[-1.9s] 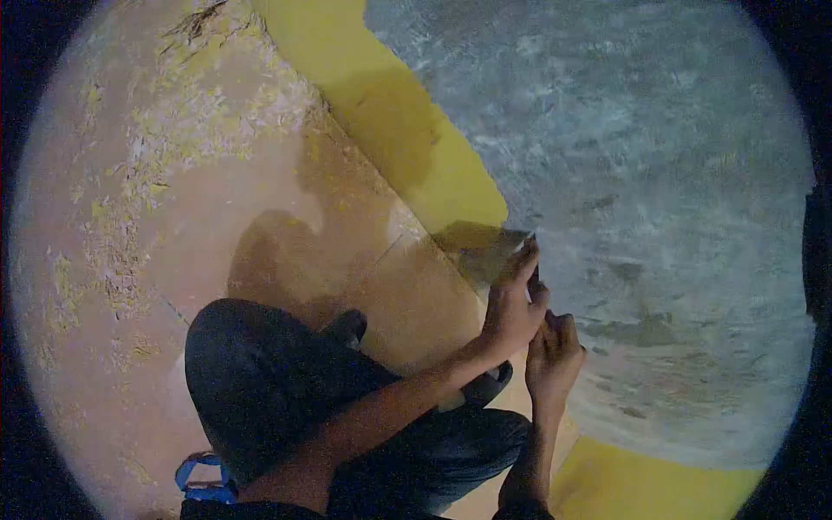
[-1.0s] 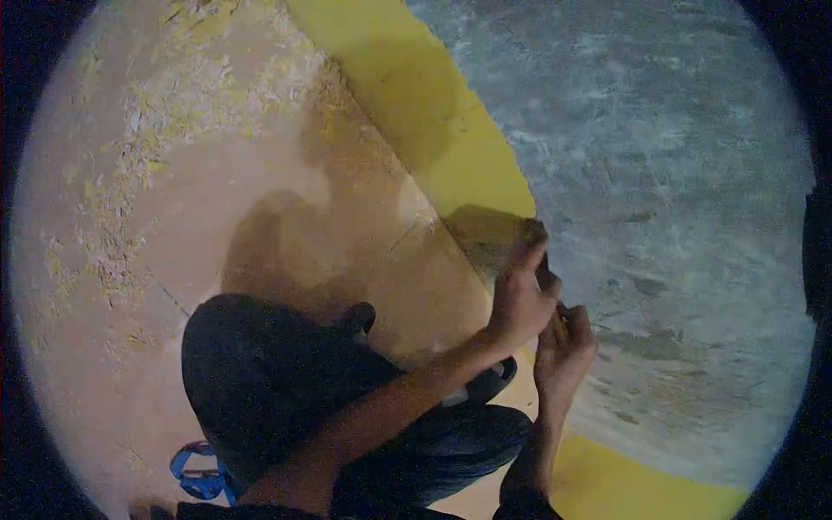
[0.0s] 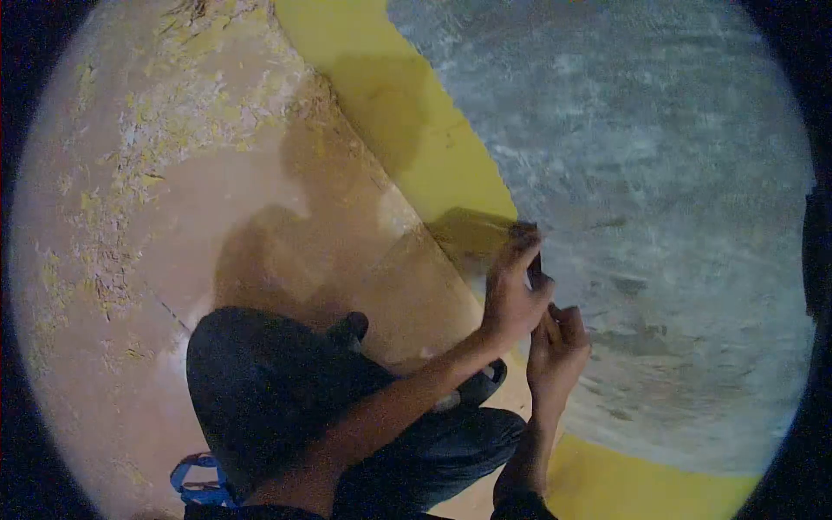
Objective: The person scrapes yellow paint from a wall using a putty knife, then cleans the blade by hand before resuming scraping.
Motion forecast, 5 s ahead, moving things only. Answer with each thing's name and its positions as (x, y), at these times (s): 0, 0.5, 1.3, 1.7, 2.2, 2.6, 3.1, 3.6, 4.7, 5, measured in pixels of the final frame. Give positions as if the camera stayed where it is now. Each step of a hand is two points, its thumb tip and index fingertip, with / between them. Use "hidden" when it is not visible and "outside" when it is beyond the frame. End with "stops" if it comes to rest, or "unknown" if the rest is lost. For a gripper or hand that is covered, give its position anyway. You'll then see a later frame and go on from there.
putty knife with yellow handle: (536, 274) (536, 274) (527, 267) (529, 273) (533, 263) (540, 292) (517, 277) (518, 270) (518, 255) (508, 253)
left hand: (542, 272)/(536, 233) (541, 266)/(534, 231) (538, 268)/(529, 232) (536, 277)/(529, 239) (541, 264)/(532, 225) (546, 296)/(537, 251) (525, 283)/(516, 246) (528, 280)/(516, 242) (527, 259)/(520, 219) (517, 258)/(503, 214)
right hand: (539, 308)/(548, 314) (541, 306)/(551, 317) (536, 309)/(543, 309) (538, 316)/(542, 317) (543, 308)/(550, 308) (543, 326)/(548, 327) (526, 310)/(532, 314) (531, 313)/(536, 314) (530, 295)/(532, 296) (522, 295)/(529, 291)

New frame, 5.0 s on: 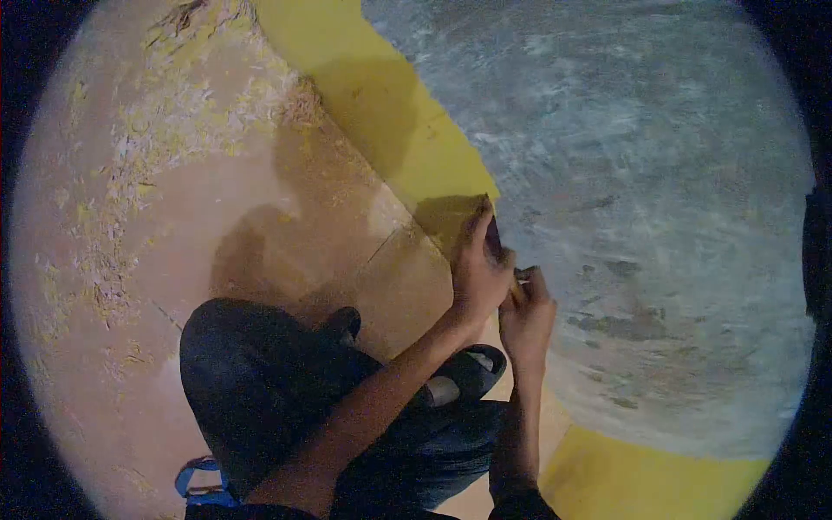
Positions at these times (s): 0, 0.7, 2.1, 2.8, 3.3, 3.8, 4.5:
putty knife with yellow handle: (495, 246) (484, 319) (500, 296) (508, 287) (505, 292) (506, 290) (510, 286)
left hand: (505, 251)/(488, 207) (488, 329)/(477, 329) (490, 298)/(484, 277) (499, 297)/(499, 271) (497, 294)/(499, 273) (497, 288)/(497, 266) (497, 283)/(498, 262)
right hand: (511, 288)/(518, 283) (496, 357)/(479, 351) (495, 339)/(500, 320) (503, 318)/(508, 306) (499, 321)/(501, 315) (502, 323)/(505, 312) (510, 322)/(507, 312)

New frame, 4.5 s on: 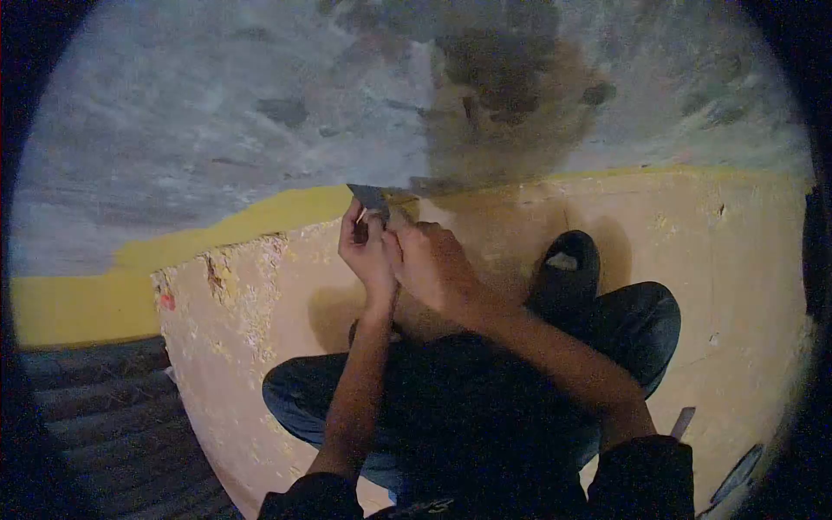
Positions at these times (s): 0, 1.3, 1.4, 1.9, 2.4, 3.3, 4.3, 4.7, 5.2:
putty knife with yellow handle: (376, 205) (358, 219) (355, 224) (354, 223) (366, 220) (360, 221) (353, 220) stops
left hand: (375, 214)/(362, 199) (367, 209)/(346, 198) (368, 210)/(348, 201) (369, 214)/(352, 204) (379, 209)/(359, 197) (374, 212)/(354, 200) (365, 211)/(351, 198) (358, 214)/(337, 202) (365, 209)/(344, 197)
right hand: (390, 240)/(397, 226) (382, 240)/(379, 224) (375, 247)/(369, 233) (377, 246)/(376, 234) (380, 247)/(379, 232) (376, 247)/(371, 231) stops

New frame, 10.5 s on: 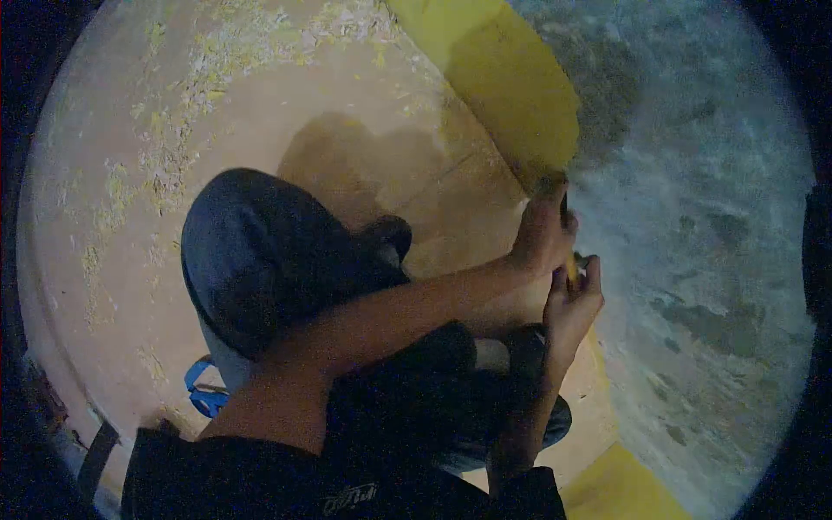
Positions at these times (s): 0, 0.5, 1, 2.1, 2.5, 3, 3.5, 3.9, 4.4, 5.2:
putty knife with yellow handle: (566, 222) (567, 228) (563, 227) (561, 219) (573, 223) (573, 222) (572, 221) (575, 222) (573, 221) (583, 212)
left hand: (570, 220)/(567, 191) (569, 222)/(571, 186) (567, 212)/(570, 186) (561, 210)/(561, 172) (571, 222)/(567, 177) (575, 216)/(576, 189) (577, 226)/(570, 187) (583, 221)/(572, 183) (577, 219)/(568, 184) (582, 209)/(573, 166)
right hand: (567, 267)/(575, 266) (566, 261)/(576, 257) (563, 267)/(572, 263) (554, 263)/(567, 254) (567, 257)/(578, 256) (570, 259)/(579, 255) (578, 260)/(575, 248) (586, 260)/(583, 262) (587, 252)/(582, 260) (595, 248)/(589, 252)

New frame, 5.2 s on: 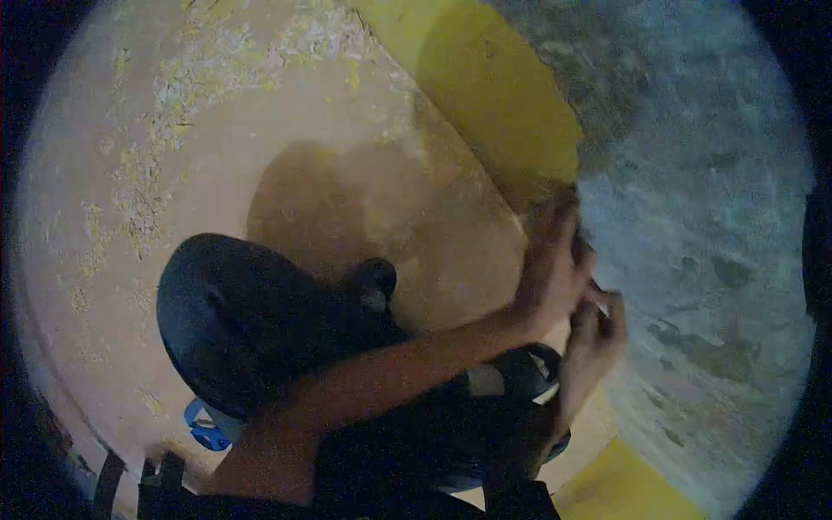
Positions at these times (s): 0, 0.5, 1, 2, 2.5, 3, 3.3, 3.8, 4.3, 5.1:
putty knife with yellow handle: (580, 251) (583, 247) (580, 247) (582, 363) (613, 434) (575, 461) (565, 487) (572, 499) (560, 503) (555, 467)
left hand: (578, 245)/(569, 198) (592, 245)/(585, 201) (585, 244)/(582, 200) (543, 258)/(597, 235) outside/(662, 466) outside/(681, 421) unknown
right hand: (592, 293)/(586, 296) (601, 295)/(594, 306) (594, 297)/(587, 307) (542, 405)/(552, 382) (569, 456)/(586, 450) (534, 478)/(555, 468) (517, 507)/(537, 493) (530, 515)/(545, 503) outside/(528, 510) (503, 490)/(530, 486)

